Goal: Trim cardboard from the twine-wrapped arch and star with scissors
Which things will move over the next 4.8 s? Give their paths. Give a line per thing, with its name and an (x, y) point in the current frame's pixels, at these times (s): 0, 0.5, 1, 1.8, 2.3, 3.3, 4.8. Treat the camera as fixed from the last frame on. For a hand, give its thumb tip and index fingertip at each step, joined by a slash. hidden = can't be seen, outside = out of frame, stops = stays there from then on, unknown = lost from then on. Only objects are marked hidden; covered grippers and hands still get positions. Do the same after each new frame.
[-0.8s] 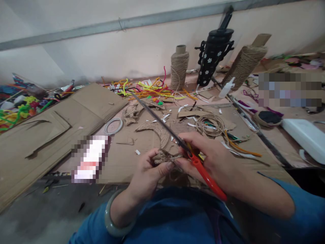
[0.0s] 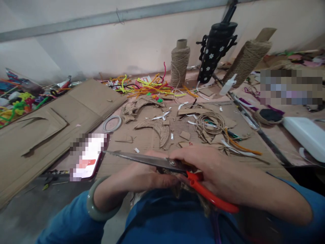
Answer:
scissors with red and yellow handles: (178, 166) (193, 153) (193, 163) (199, 165) (195, 171) (199, 175) (219, 148)
twine-wrapped cardboard arch and star: (182, 183) (176, 177) (174, 175) (167, 181) (172, 183) (178, 185) (180, 178)
left hand: (181, 184)/(183, 182) (158, 170)/(155, 163) (153, 170)/(150, 159) (155, 174)/(152, 165) (155, 177)/(153, 167) (158, 178)/(156, 173) (168, 166)/(160, 161)
right hand: (186, 174)/(168, 173) (186, 168)/(183, 164) (192, 176)/(189, 171) (206, 179)/(193, 171) (195, 185)/(184, 171) (195, 183)/(191, 172) (205, 158)/(202, 150)

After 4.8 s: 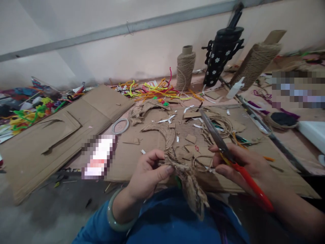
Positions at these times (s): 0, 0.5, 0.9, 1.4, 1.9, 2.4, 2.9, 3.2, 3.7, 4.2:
scissors with red and yellow handles: (226, 152) (215, 151) (220, 159) (232, 152) (228, 148) (241, 150) (233, 163) (231, 165) (244, 172) (229, 171)
twine-wrapped cardboard arch and star: (187, 180) (200, 179) (199, 173) (200, 170) (206, 178) (202, 174) (198, 173) (196, 172) (185, 176) (185, 179)
left hand: (175, 168)/(167, 163) (191, 165)/(183, 160) (196, 164)/(187, 159) (193, 157)/(189, 148) (201, 176)/(195, 167) (199, 169)/(194, 153) (198, 165)/(194, 158) (197, 166)/(192, 159) (178, 166)/(177, 162) (177, 169)/(177, 161)
right hand: (212, 162)/(208, 154) (201, 161)/(196, 157) (205, 163)/(198, 159) (209, 156)/(207, 151) (208, 162)/(206, 151) (209, 154)/(213, 149) (203, 163)/(205, 155) (201, 165)/(203, 159) (229, 182)/(222, 162) (221, 187)/(216, 171)

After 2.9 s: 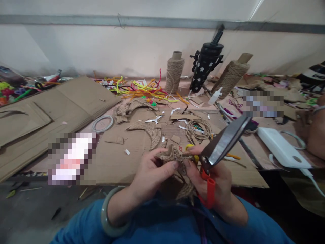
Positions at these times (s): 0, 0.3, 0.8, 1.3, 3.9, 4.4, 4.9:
scissors with red and yellow handles: (209, 160) (208, 162) (217, 168) (206, 168) hidden (189, 150) (182, 144)
twine-wrapped cardboard arch and star: (180, 171) (178, 170) (167, 175) (167, 177) (163, 174) (169, 174) (164, 171)
left hand: (180, 163)/(177, 157) (179, 164)/(175, 158) (162, 165)/(161, 161) (160, 168)/(160, 160) (163, 171)/(163, 163) (177, 172)/(174, 168) (180, 165)/(180, 166)
right hand: (185, 161)/(187, 154) (183, 163)/(185, 157) (205, 177)/(201, 160) (199, 183)/(195, 168) unknown

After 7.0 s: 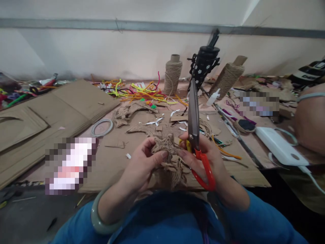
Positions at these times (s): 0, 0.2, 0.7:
scissors with red and yellow handles: (194, 142) (196, 147) (209, 157)
left hand: (170, 151)/(165, 143) (172, 153)/(165, 146) (177, 160)/(169, 149)
right hand: (177, 150)/(180, 140) (178, 153)/(179, 144) (184, 160)/(186, 154)

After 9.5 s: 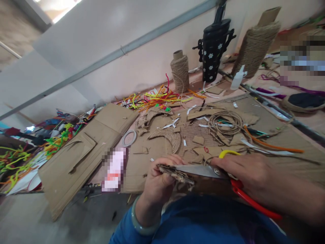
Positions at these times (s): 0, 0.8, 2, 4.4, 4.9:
scissors with red and yellow handles: hidden (211, 170) (249, 150) hidden hidden
twine-wrapped cardboard arch and star: (178, 177) (181, 178) (189, 176) (199, 192) (200, 194)
left hand: (176, 178)/(175, 172) (175, 177)/(178, 173) (188, 179)/(189, 172) (198, 196)/(205, 196) (200, 199)/(206, 200)

